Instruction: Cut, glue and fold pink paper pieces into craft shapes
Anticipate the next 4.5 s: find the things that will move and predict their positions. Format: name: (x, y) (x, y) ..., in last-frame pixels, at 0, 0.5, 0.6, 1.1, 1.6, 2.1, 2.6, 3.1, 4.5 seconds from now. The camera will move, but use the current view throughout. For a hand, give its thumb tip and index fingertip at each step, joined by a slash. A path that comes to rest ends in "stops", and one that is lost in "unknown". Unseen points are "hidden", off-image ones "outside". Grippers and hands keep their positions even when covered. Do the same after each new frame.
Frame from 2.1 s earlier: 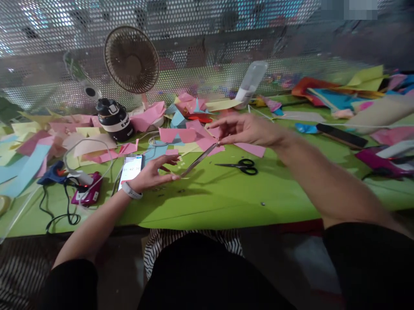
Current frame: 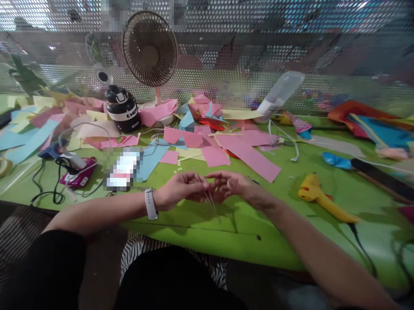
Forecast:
metal tweezers: (210, 197) (211, 165) (211, 165) (208, 165) (209, 165) (208, 166) (208, 166) (204, 177) (205, 178)
pink paper glasses: (183, 137) (183, 137) (183, 137) (183, 137) (179, 137) (175, 142) (176, 143) (179, 127) (199, 194)
left hand: (215, 188)/(206, 189) (195, 168)/(197, 159) (180, 149)/(182, 141) (172, 135)/(173, 130) (171, 134)/(171, 131) (162, 137)/(165, 132) (164, 141)/(159, 141) (165, 132)/(159, 137) (183, 190)/(175, 195)
right hand: (219, 187)/(204, 178) (211, 178)/(204, 172) (211, 176)/(205, 171) (209, 176)/(205, 172) (209, 176)/(207, 175) (208, 176)/(206, 176) (209, 175)/(206, 176) (205, 182)/(204, 181) (330, 201)/(326, 189)

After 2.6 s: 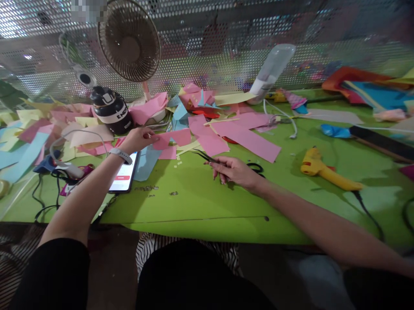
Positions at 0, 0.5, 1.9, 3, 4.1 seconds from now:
metal tweezers: (206, 157) (205, 168) stops
pink paper glasses: (171, 139) (172, 122) (202, 186) stops
yellow glue gun: (322, 168) (322, 168) (316, 161) (242, 123) (244, 126)
left hand: (159, 139)/(154, 139) (158, 129)/(153, 135) (185, 184)/(177, 192) (170, 152)/(169, 153) (166, 138)/(160, 139)
right hand: (209, 166)/(206, 168) (206, 174)/(205, 173) (331, 174)/(327, 162) (233, 137)/(235, 131) (232, 139)/(233, 134)

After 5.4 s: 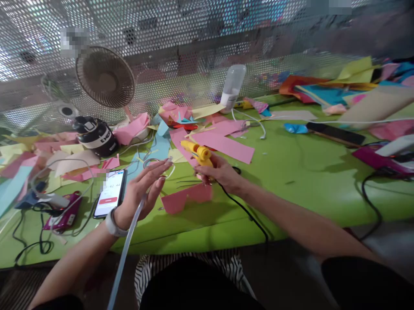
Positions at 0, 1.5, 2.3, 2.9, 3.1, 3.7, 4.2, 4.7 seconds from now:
yellow glue gun: (200, 153) (178, 155) (303, 13) outside outside outside outside (348, 48)
long translucent glue stick: (126, 245) (100, 250) (89, 236) (96, 227) (97, 226) (131, 200) (106, 199) (80, 222)
white cable: (167, 171) (148, 165) (225, 127) (234, 47) (230, 73) (229, 93) (227, 122) (161, 181)
left hand: (161, 181)/(173, 165) (143, 185)/(158, 175) (140, 162)/(150, 158) (137, 162)/(146, 160) (138, 163)/(147, 161) (164, 131)/(167, 127) (185, 165)/(192, 177) (155, 166)/(155, 165)
right hand: (193, 171)/(195, 161) (168, 187)/(167, 165) (250, 67)/(263, 47) (239, 0)/outside (230, 35)/(231, 9) unknown

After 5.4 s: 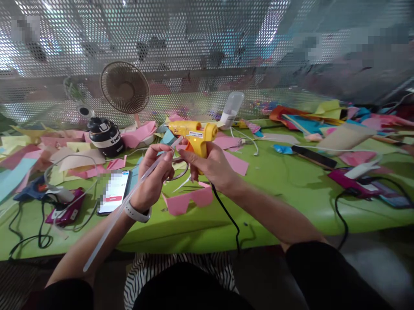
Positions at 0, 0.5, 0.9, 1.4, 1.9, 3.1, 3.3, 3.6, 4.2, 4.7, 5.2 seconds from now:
yellow glue gun: (195, 134) (197, 137) (194, 136) (192, 138) (192, 137) (201, 139) (201, 141) (202, 142) (202, 147) (251, 127) (250, 123)
long translucent glue stick: (126, 200) (115, 174) (131, 199) (100, 168) (114, 207) (127, 218) (147, 217) (131, 213) (142, 212) (131, 208) (113, 214)
white cable: (180, 172) (178, 168) (182, 171) (184, 174) (185, 171) (182, 171) (184, 173) (181, 170) (183, 175) (238, 134) (240, 148)
left hand: (171, 154)/(168, 152) (159, 149)/(159, 153) (169, 157)/(162, 155) (174, 159)/(167, 158) (176, 163)/(164, 160) (166, 165)/(154, 166) (175, 170)/(162, 172) (168, 166)/(151, 170) (171, 173)/(155, 176) (163, 171)/(149, 171) (157, 167)/(153, 170)
right hand: (178, 152)/(183, 152) (182, 159)/(183, 154) (182, 160)/(184, 153) (185, 163)/(184, 154) (186, 163)/(183, 153) (192, 163)/(190, 155) (188, 167)/(188, 155) (193, 164)/(191, 157) (193, 169)/(191, 161) (246, 139)/(248, 133) (230, 133)/(233, 131)

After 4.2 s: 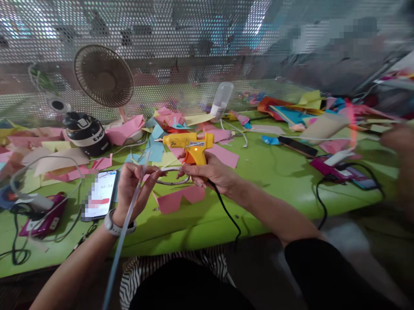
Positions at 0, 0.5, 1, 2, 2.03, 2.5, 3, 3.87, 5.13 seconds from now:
yellow glue gun: (191, 144) (240, 120) (239, 116) (204, 143) (202, 143) (183, 144) (179, 144) (183, 145) hidden
long translucent glue stick: (127, 220) (115, 217) (93, 228) (126, 236) (128, 238) (174, 227) (185, 228) (176, 234) (183, 184)
white cable: (172, 176) (227, 129) (232, 143) (236, 148) stops
left hand: (159, 175)/(142, 178) (151, 172)/(136, 173) (144, 168)/(140, 171) (162, 191)/(170, 171) (163, 194)/(173, 171) (184, 178)/(180, 164) (185, 174)/(187, 166) (183, 172)/(187, 174) (176, 135)/(183, 136)
right hand: (182, 169)/(180, 159) (235, 133)/(237, 127) (219, 127)/(223, 126) (197, 159)/(201, 153) (196, 159)/(200, 153) (181, 159)/(184, 148) (178, 158)/(175, 150) (186, 161)/(184, 146) unknown

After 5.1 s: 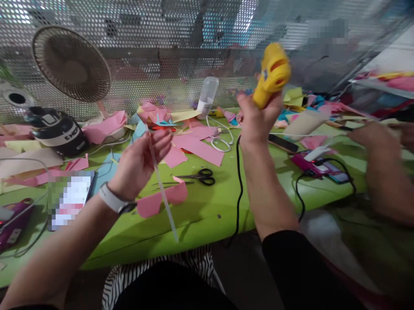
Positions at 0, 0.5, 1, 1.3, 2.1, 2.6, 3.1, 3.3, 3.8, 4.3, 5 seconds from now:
pink paper glasses: (162, 198) (162, 198) (162, 198) (162, 198) (147, 193) (129, 199) (122, 200) stops
yellow glue gun: hidden (352, 46) (217, 107) (179, 138) (166, 162) (159, 188) stops
long translucent glue stick: (161, 187) (195, 131) (200, 152) stops
left hand: (150, 134)/(157, 135) (178, 102)/(185, 97) (159, 135)/(160, 131) (115, 175)/(119, 168) (137, 209)/(134, 206) (125, 210)/(125, 197) (120, 207)/(119, 199) stops

